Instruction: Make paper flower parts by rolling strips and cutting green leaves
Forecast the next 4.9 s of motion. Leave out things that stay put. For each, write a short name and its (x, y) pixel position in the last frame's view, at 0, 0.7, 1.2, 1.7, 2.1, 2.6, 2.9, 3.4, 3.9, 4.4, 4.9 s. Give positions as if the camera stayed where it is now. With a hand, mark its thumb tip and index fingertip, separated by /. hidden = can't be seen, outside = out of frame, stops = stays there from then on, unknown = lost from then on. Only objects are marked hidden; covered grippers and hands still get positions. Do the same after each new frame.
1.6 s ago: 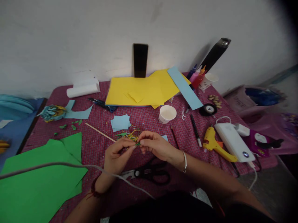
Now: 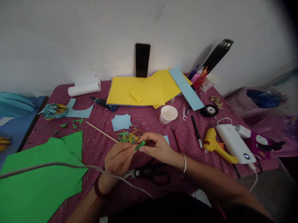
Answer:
large black-handled scissors: (143, 173) (143, 173) (143, 173) (143, 173) (143, 172) (144, 172) (162, 163) (140, 150) stops
small green paper leaf piece: (140, 146) (135, 149) (140, 145) (134, 144) (119, 139) (109, 137) (98, 136) (113, 136) stops
left hand: (133, 151)/(138, 149) (133, 140)/(138, 154) (141, 149)/(139, 157) (137, 146)/(133, 150) (121, 139)/(120, 142) (110, 137)/(105, 138) (100, 137)/(94, 139) (116, 136)/(113, 138) (117, 135)/(114, 139) (119, 136)/(114, 136) (119, 137)/(113, 135)
right hand: (139, 149)/(139, 145) (141, 147)/(140, 151) (139, 147)/(141, 148) (143, 149)/(141, 152) (154, 171)/(144, 163) (159, 172)/(146, 167) (167, 174)/(154, 153) (144, 158)/(134, 147) (141, 161)/(133, 147) stops

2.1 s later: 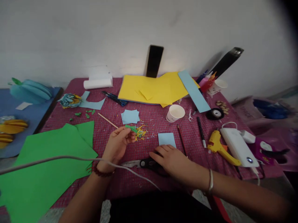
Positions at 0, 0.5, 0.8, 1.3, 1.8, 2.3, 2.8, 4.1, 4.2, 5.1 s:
large black-handled scissors: (149, 164) (148, 164) (168, 155) (148, 140) (146, 140) (147, 140) (148, 141) (151, 142) stops
small green paper leaf piece: (131, 129) (122, 126) (113, 124) (125, 126) (126, 126) (126, 126) (126, 127) (128, 129) stops
left hand: (132, 129)/(131, 132) (123, 126)/(118, 127) (115, 125)/(110, 126) (128, 126)/(125, 128) (128, 126)/(125, 129) (130, 126)/(125, 126) (131, 127)/(125, 126) (132, 131)/(127, 126) stops
right hand: (159, 163)/(150, 155) (164, 165)/(151, 159) (173, 165)/(161, 145) (153, 147)/(142, 138) (150, 150)/(142, 138) (149, 149)/(142, 138) (150, 150)/(143, 139) (154, 151)/(146, 140) stops

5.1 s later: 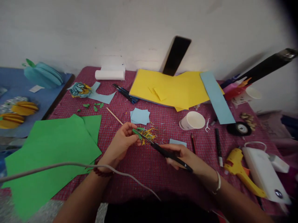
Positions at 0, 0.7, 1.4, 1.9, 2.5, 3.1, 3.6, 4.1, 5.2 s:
left hand: (141, 136)/(136, 129) (139, 133)/(133, 127) (138, 133)/(133, 127) (138, 135)/(134, 129) (138, 136)/(135, 129) (138, 138)/(136, 131) (143, 133)/(139, 135) (142, 133)/(137, 135) (140, 137)/(138, 141)

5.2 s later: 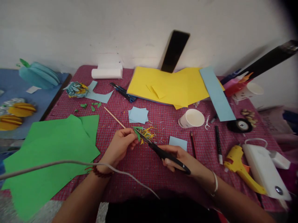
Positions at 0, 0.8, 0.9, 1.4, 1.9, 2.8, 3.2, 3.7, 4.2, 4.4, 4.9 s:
large black-handled scissors: (161, 153) (159, 153) (159, 153) (164, 153) (165, 155) (153, 165) stops
small green paper leaf piece: (137, 134) (137, 134) (137, 133) (133, 136) (135, 139) (128, 135) (144, 145) (146, 138) stops
left hand: (138, 137)/(136, 140) (138, 136)/(136, 140) (138, 136)/(135, 140) (135, 141)/(130, 143) (134, 147)/(133, 149) (130, 136)/(128, 140) (146, 146)/(148, 146) (148, 142)/(149, 140) (148, 140)/(145, 139) (150, 140)/(146, 139) (146, 137)/(146, 142)
right hand: (163, 162)/(153, 149) (160, 162)/(151, 149) (159, 163)/(152, 149) (171, 166)/(156, 151) (169, 167)/(156, 151) (166, 171)/(156, 163) (149, 146)/(147, 149) (151, 138)/(152, 142) (152, 141)/(152, 144) (152, 140)/(153, 144) (153, 136)/(153, 142)

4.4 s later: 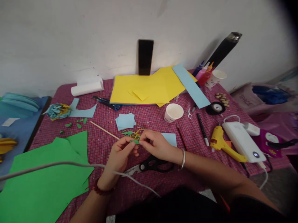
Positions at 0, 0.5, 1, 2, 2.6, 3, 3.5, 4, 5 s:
small green paper leaf piece: (136, 142) (136, 141) (139, 144) (138, 145) (137, 143) (135, 142) (139, 148) (136, 143) (116, 135)
left hand: (137, 142)/(135, 143) (134, 140)/(136, 145) (140, 148)/(136, 151) (138, 149)/(138, 142) (137, 145)/(135, 146) (131, 137)/(133, 142) (139, 147)/(137, 153) (135, 142)/(133, 150) (117, 136)/(113, 141)
right hand: (140, 142)/(142, 145) (138, 138)/(142, 143) (141, 133)/(142, 139) (141, 145)/(140, 143) (138, 146)/(141, 147) (138, 144)/(142, 144) (140, 145)/(138, 150) (137, 146)/(140, 147) (163, 163)/(151, 159)

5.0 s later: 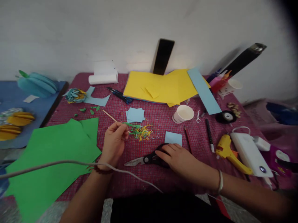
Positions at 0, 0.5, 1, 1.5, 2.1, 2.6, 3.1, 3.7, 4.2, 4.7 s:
large black-handled scissors: (152, 159) (164, 139) (150, 141) (150, 140) (151, 140) (151, 141) (152, 142) (150, 141) stops
small green paper leaf piece: (127, 125) (120, 124) (124, 125) (125, 125) (127, 125) (127, 126) (127, 127) (129, 126) stops
left hand: (128, 125)/(124, 130) (123, 125)/(119, 127) (127, 126)/(123, 130) (129, 125)/(125, 129) (129, 125)/(125, 129) (129, 126)/(125, 129) (128, 127)/(124, 129) (130, 126)/(126, 128) (131, 126)/(128, 128) (133, 127)/(129, 128)
right hand: (166, 160)/(155, 154) (165, 155)/(157, 132) (153, 150)/(144, 139) (152, 150)/(144, 138) (152, 150)/(144, 138) (153, 151)/(145, 138) (155, 152)/(146, 140) (153, 152)/(145, 139) stops

